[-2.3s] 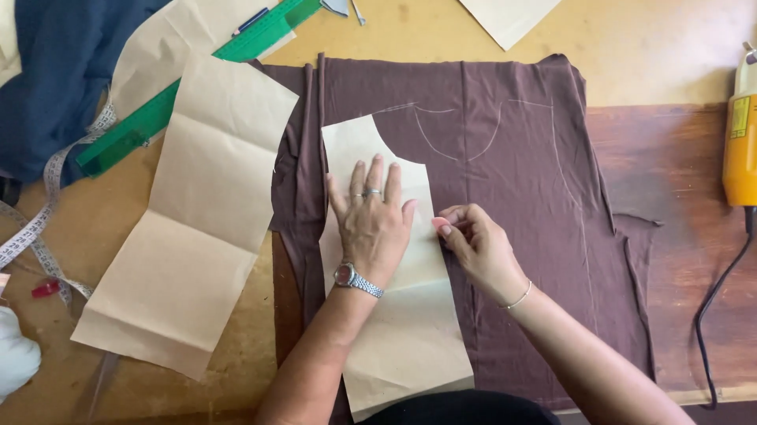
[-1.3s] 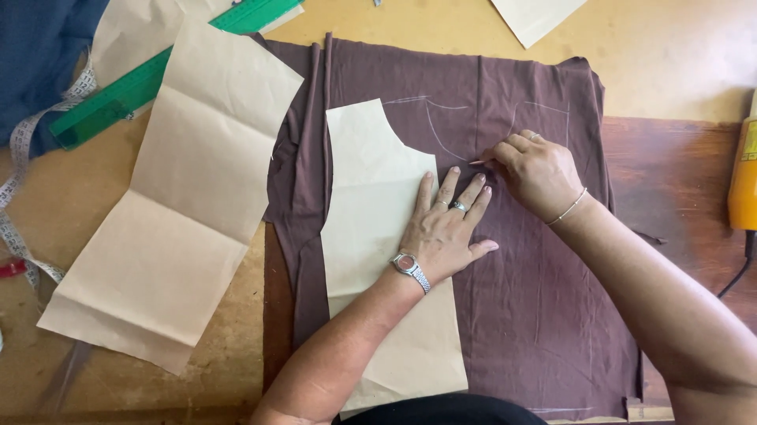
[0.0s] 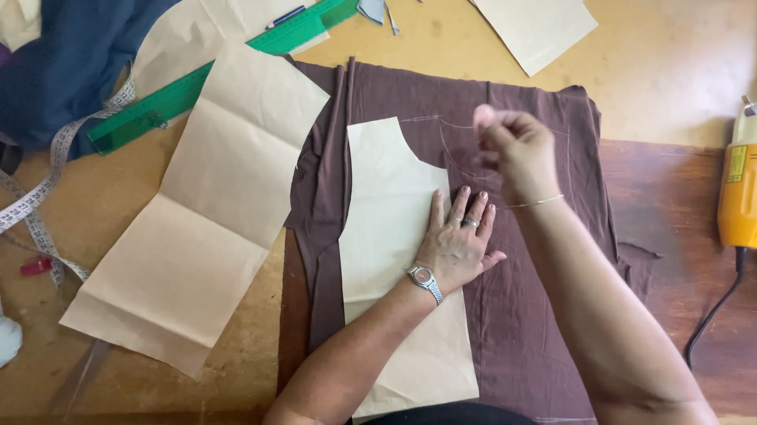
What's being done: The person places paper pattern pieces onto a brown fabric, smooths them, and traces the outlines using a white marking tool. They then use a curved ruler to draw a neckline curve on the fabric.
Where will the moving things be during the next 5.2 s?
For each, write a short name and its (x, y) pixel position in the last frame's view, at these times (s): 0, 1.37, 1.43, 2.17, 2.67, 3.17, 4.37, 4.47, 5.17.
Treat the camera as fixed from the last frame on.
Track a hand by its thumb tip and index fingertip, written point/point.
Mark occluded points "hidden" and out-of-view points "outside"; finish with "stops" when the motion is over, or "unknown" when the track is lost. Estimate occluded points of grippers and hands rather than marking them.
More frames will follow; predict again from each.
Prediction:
paper pattern piece with shallow neckline: (203, 215) (203, 215) (203, 215) (187, 212) (178, 211) (462, 322) (519, 312) stops
pink tailor's chalk: (484, 116) hidden hidden hidden hidden hidden (599, 349) (597, 346) (602, 341)
left hand: (503, 255)/(491, 209) (396, 288)/(387, 259) (359, 277)/(343, 249) (289, 178)/(252, 151) (241, 198)/(238, 190) (417, 392)/(404, 360) (472, 260)/(459, 217) (471, 258)/(465, 219) (473, 255)/(475, 232)

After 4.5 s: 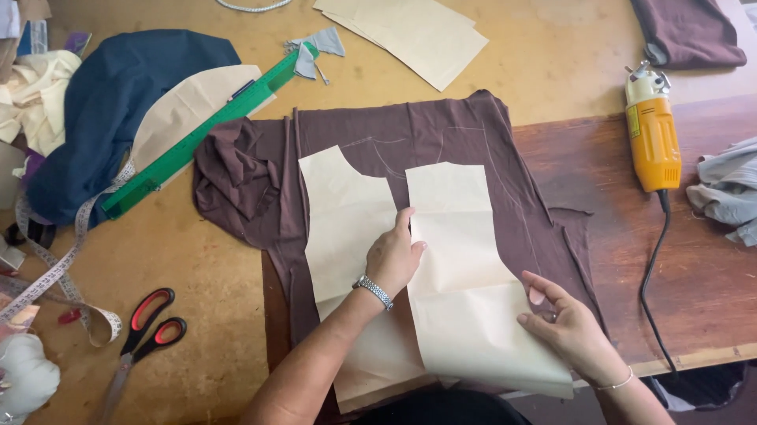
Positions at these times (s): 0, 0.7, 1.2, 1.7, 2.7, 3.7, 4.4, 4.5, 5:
paper pattern piece with shallow neckline: (471, 283) (470, 281) (502, 284) (503, 289) (506, 253) (478, 257) stops
pink tailor's chalk: (536, 295) (541, 291) (563, 275) (572, 288) (593, 287) (513, 204) (516, 199) stops
left hand: (419, 244)/(409, 213) (421, 241)/(421, 223) (484, 251)/(471, 234) (460, 278)/(448, 270) (480, 225)/(486, 206) (464, 197)/(451, 163) stops
right hand: (522, 316)/(522, 275) (518, 299)/(518, 282) (544, 298)/(546, 257) (553, 308)/(553, 265) (546, 308)/(568, 258) (506, 223)/(506, 187) (509, 219)/(511, 180) stops

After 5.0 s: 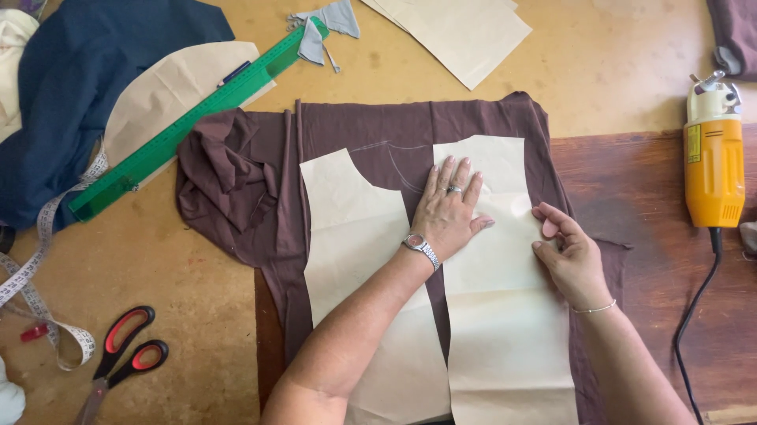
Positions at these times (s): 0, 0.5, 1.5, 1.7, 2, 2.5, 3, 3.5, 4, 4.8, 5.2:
paper pattern piece with deep neckline: (355, 269) (355, 269) (355, 269) (355, 269) (355, 269) (355, 269) (355, 269) (355, 269) (355, 269) (355, 269) (302, 202)
paper pattern piece with shallow neckline: (500, 286) (499, 284) (501, 274) (501, 274) (501, 274) (501, 274) (501, 274) (503, 275) (491, 296) (367, 326) (355, 352)
pink tailor's chalk: (550, 228) (519, 196) (463, 139) (452, 141) (435, 141) (477, 102) (511, 124) (509, 112) (513, 152) (454, 269) (450, 283)
left hand: (492, 221)/(479, 175) (491, 223)/(481, 173) (488, 221)/(478, 172) (487, 220)/(478, 172) (487, 221)/(475, 181) (489, 219)/(476, 174) (453, 184)/(437, 130) (410, 152)/(388, 112) (426, 282)/(383, 212) (317, 294)/(292, 271) (299, 314)/(289, 295)
right hand: (538, 249)/(546, 203) (550, 202)/(536, 187) (471, 134)/(465, 134) (459, 137)/(456, 138) (442, 138)/(441, 140) (475, 109)/(475, 98) (494, 163)/(494, 134) (487, 165)/(501, 133) (523, 192)/(522, 193) (411, 309)/(435, 269) (388, 321)/(401, 279)

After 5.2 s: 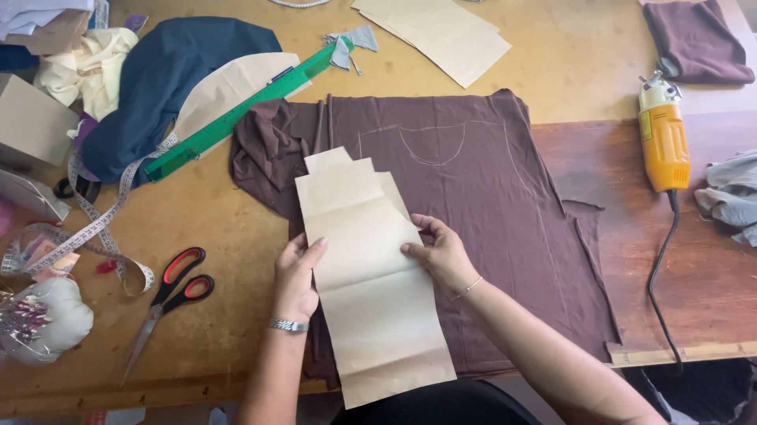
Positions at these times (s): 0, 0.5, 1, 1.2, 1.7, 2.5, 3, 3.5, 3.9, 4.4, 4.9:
paper pattern piece with deep neckline: (331, 162) (288, 19) (381, 65) (377, 66) (240, 52) stops
paper pattern piece with shallow neckline: (371, 279) (284, 136) (329, 21) (325, 34) (343, 50) stops
pink tailor's chalk: (449, 224) (443, 229) (476, 190) (477, 146) (475, 110) (464, 119) (502, 122) (467, 124) (460, 124) (443, 127) (429, 127)
left hand: (329, 238)/(319, 231) (252, 99)/(213, 98) (281, 22)/(275, 28) (292, 40)/(297, 44) (495, 171)/(479, 135) (481, 169)/(465, 132) (482, 169)/(466, 132) (503, 181)/(485, 139) (502, 180)/(485, 137) (502, 178)/(486, 148) (500, 173)/(483, 157)
right hand: (399, 250)/(410, 223) (442, 246)/(432, 243) (481, 195)/(480, 193) (483, 149)/(482, 146) (481, 112)/(480, 107) (475, 119)/(473, 116) (507, 123)/(509, 121) (481, 120)/(476, 120) (475, 120)/(470, 120) (457, 123)/(457, 124) (443, 125)/(442, 125)

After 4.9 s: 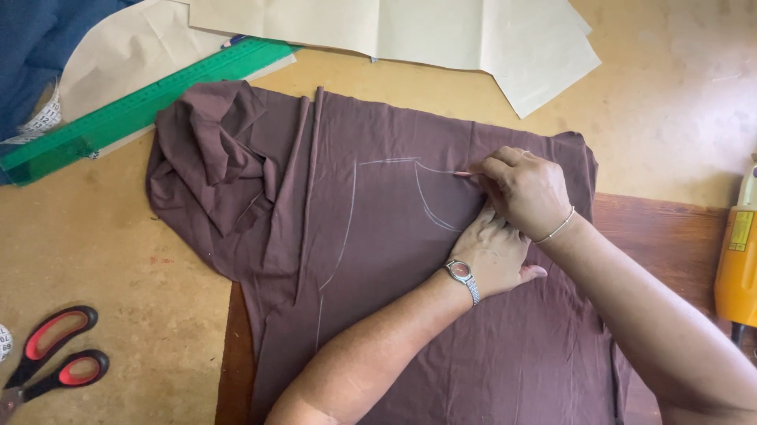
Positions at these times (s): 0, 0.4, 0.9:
pink tailor's chalk: (462, 174) (441, 168) (549, 177)
left hand: (548, 272)/(528, 236) (544, 271)/(520, 248) (386, 177)/(351, 123)
right hand: (484, 177)/(483, 177) (458, 173)/(462, 173) (551, 185)/(558, 185)

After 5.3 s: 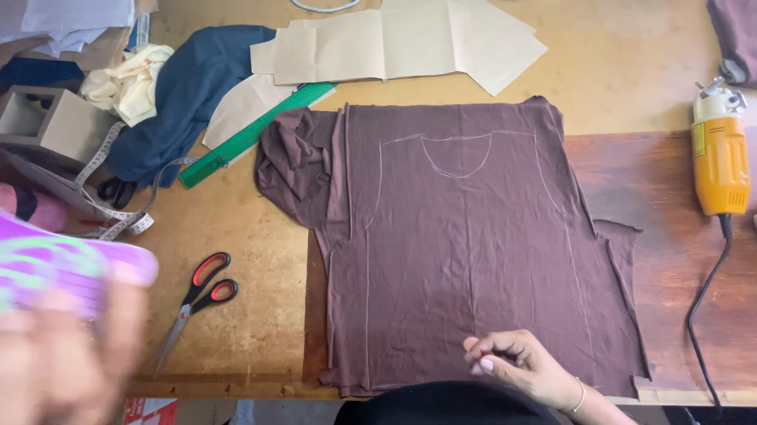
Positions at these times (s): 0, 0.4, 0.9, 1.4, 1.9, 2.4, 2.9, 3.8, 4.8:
pink tailor's chalk: (471, 344) (499, 256) (528, 168) (505, 161) (486, 155) (484, 144) (482, 143) (482, 146) (439, 154)
purple curved ruler: hidden (460, 212) (503, 116) (458, 116) (432, 115) (429, 113) (426, 113) (427, 116) (428, 87)
right hand: (477, 360)/(469, 364) (471, 274)/(462, 249) (506, 200)/(516, 167) (472, 170)/(476, 141) (470, 188)/(471, 153) (472, 175)/(474, 150) (469, 174)/(473, 147) (467, 176)/(472, 148) (445, 163)/(444, 147)

